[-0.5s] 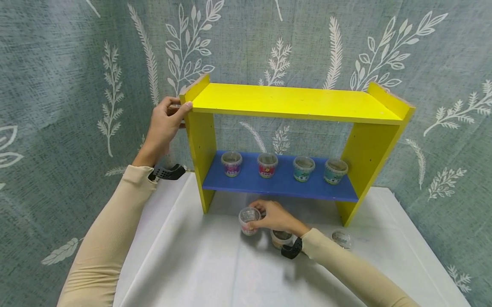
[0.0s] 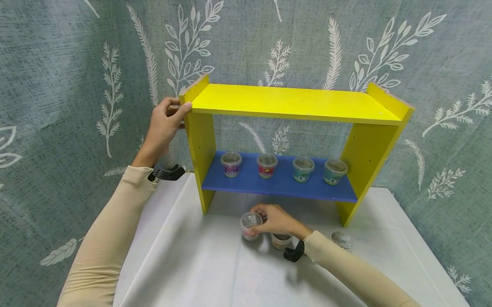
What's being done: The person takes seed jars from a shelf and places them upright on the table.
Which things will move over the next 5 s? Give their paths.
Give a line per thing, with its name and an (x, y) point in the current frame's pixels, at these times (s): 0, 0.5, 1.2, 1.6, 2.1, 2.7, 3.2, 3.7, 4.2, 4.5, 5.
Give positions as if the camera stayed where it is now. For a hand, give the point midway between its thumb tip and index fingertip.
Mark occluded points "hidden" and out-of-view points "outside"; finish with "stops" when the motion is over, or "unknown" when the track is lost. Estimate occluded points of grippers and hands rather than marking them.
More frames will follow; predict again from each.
right hand: (244, 221) (245, 226) (252, 216) (269, 201) (298, 182) (322, 164) (324, 162) (326, 166) (325, 166) (326, 165) (326, 171)

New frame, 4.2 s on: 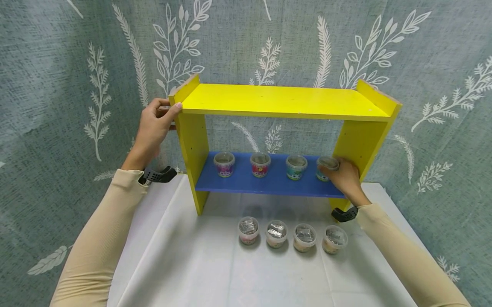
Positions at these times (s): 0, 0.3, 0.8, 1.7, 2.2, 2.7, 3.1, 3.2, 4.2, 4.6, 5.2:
seed jar with teal label: (327, 168) (326, 168) (328, 172) (326, 187) (323, 196) (319, 204) (313, 214) (311, 217) (296, 242) (293, 247) (289, 256)
right hand: (317, 163) (319, 163) (318, 169) (320, 181) (317, 191) (313, 199) (306, 210) (303, 213) (287, 237) (284, 243) (280, 251)

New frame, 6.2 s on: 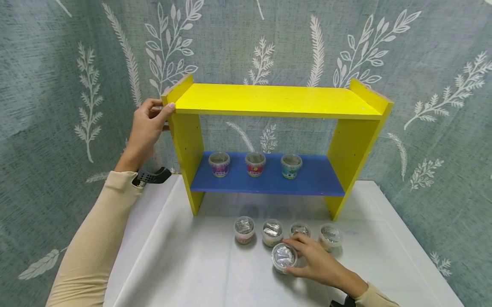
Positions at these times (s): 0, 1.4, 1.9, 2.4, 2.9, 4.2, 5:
right hand: (276, 254) (283, 235) (285, 214) (292, 189) (294, 173) (288, 160) (285, 160)

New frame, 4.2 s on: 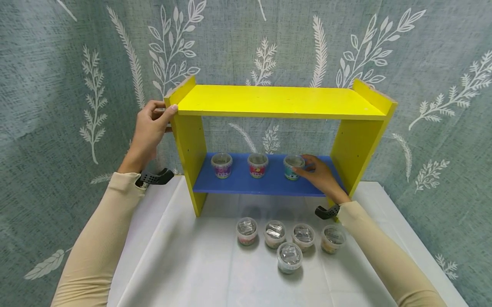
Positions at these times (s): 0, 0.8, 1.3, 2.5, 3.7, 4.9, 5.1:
seed jar with teal label: (294, 167) (293, 167) (294, 168) (293, 175) (284, 190) (268, 214) (267, 216)
right hand: (291, 161) (288, 160) (289, 161) (288, 169) (277, 187) (262, 208) (260, 212)

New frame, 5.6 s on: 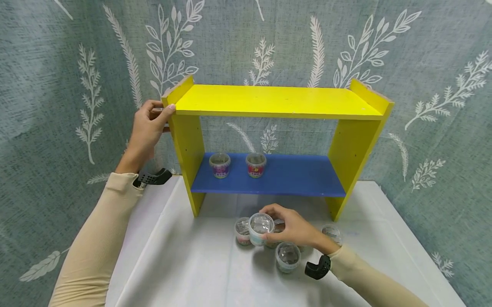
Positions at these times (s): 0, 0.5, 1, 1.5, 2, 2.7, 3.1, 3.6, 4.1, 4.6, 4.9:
seed jar with teal label: (261, 229) (259, 241) (259, 248) (259, 252) stops
right hand: (254, 224) (251, 237) (251, 245) (252, 249) (251, 252) (251, 254) (252, 250) (255, 226) (254, 214) (255, 197) (255, 185)

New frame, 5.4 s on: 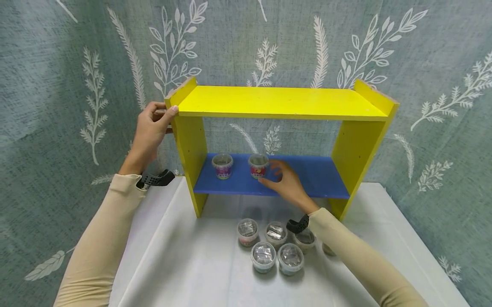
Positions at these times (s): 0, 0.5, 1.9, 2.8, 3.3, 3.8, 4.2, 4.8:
seed jar with red label: (258, 166) (258, 166) (258, 166) (258, 170) (259, 174) (256, 181) (254, 187) (250, 197)
right hand: (258, 169) (257, 161) (253, 160) (252, 163) (252, 168) (250, 176) (247, 183) (244, 194)

